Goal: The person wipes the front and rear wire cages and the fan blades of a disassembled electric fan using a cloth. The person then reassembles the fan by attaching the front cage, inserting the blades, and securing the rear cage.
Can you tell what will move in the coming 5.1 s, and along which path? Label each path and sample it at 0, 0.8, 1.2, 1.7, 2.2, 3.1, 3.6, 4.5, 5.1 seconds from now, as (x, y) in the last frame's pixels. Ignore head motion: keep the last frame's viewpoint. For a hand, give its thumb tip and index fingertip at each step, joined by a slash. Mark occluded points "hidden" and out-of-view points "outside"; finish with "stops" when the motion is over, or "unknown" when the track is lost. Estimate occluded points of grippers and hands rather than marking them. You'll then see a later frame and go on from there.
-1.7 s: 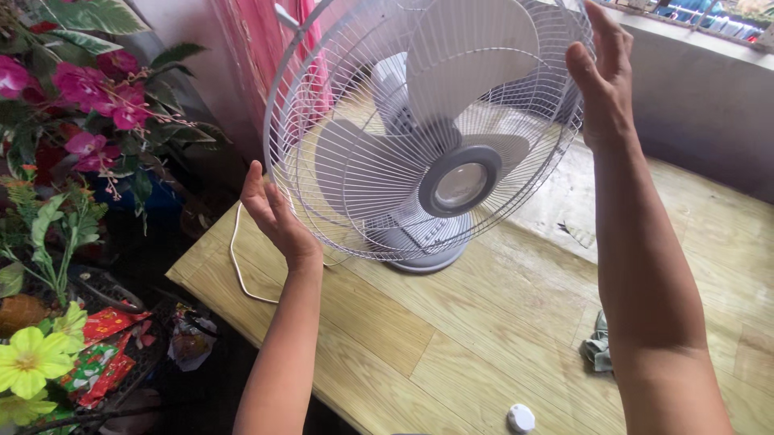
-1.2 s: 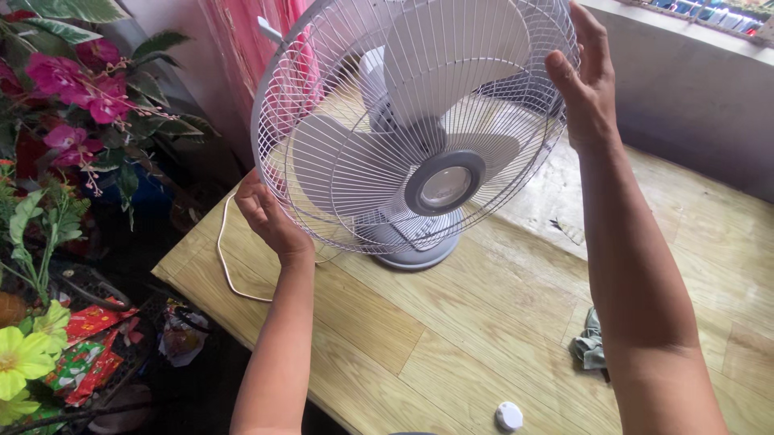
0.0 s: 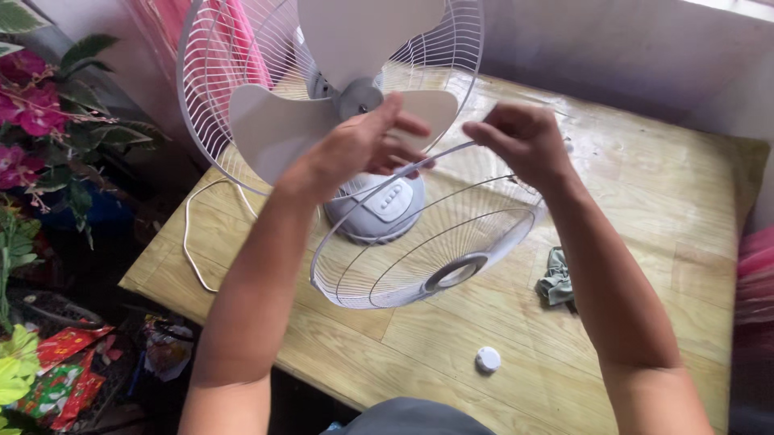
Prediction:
front wire cage with grey hub: (435, 242) (474, 211) (485, 228) (450, 225) (354, 138) (353, 114) stops
left hand: (396, 97)/(429, 134) (270, 160)/(328, 168) (318, 198)/(328, 213) (300, 210)/(303, 216) (137, 83)/(136, 97) (165, 81)/(152, 82) (160, 91)/(154, 87) (170, 145)/(183, 156) (172, 147)/(183, 153)
right hand: (465, 126)/(479, 133) (646, 94)/(624, 114) (669, 131)/(617, 153) (617, 116)/(591, 130) outside outside outside outside outside

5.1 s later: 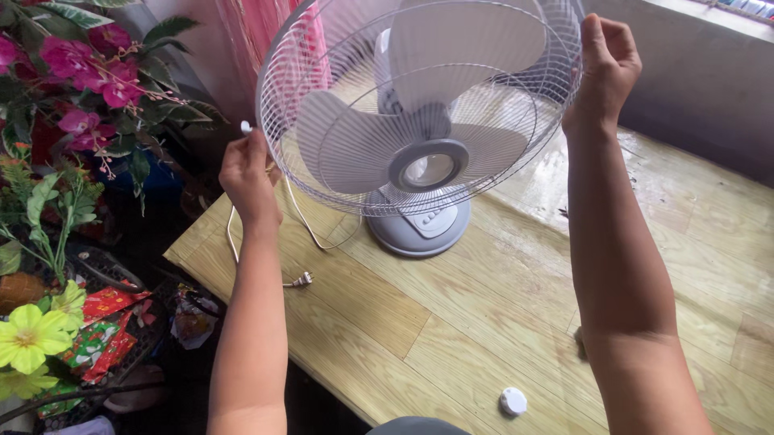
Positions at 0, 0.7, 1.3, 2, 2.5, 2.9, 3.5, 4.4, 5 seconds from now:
front wire cage with grey hub: (426, 127) (430, 134) (546, 277) (540, 273) stops
grey three-blade fan propeller: (428, 122) (428, 122) (428, 122) (428, 122) (428, 122) (428, 122) (438, 110) (445, 107) (447, 106)
desk fan body with rear wire cage: (405, 100) (405, 100) (405, 100) (397, 96) (397, 91) (403, 80) (403, 80) (412, 76) (418, 73)
left hand: (255, 135)/(262, 141) (248, 126)/(251, 120) (455, 257)/(442, 245) (286, 102)/(239, 73) (257, 97)/(253, 78) (381, 114)/(366, 80) (401, 111)/(410, 95) (423, 74)/(430, 60) (422, 81)/(427, 69)
right hand: (592, 21)/(586, 31) (611, 25)/(598, 34) (681, 266)/(673, 242) (544, 121)/(579, 71) (549, 89)/(582, 35) (442, 127)/(471, 111) (409, 120)/(472, 97) (412, 121)/(465, 80) (417, 124)/(463, 83)

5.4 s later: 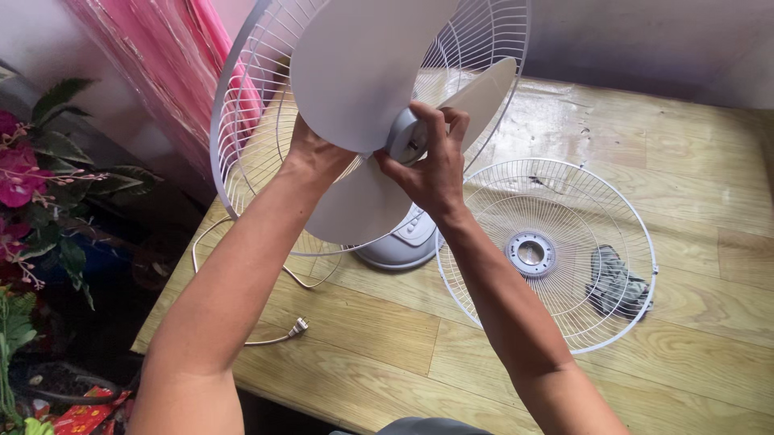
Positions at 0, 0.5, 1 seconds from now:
grey three-blade fan propeller: (409, 137) (569, 205) (677, 303)
left hand: (370, 103)/(372, 84) (369, 117)/(374, 104) (344, 144)/(367, 112)
right hand: (380, 155)/(418, 102) (533, 200)/(577, 182) (643, 295)/(697, 291)

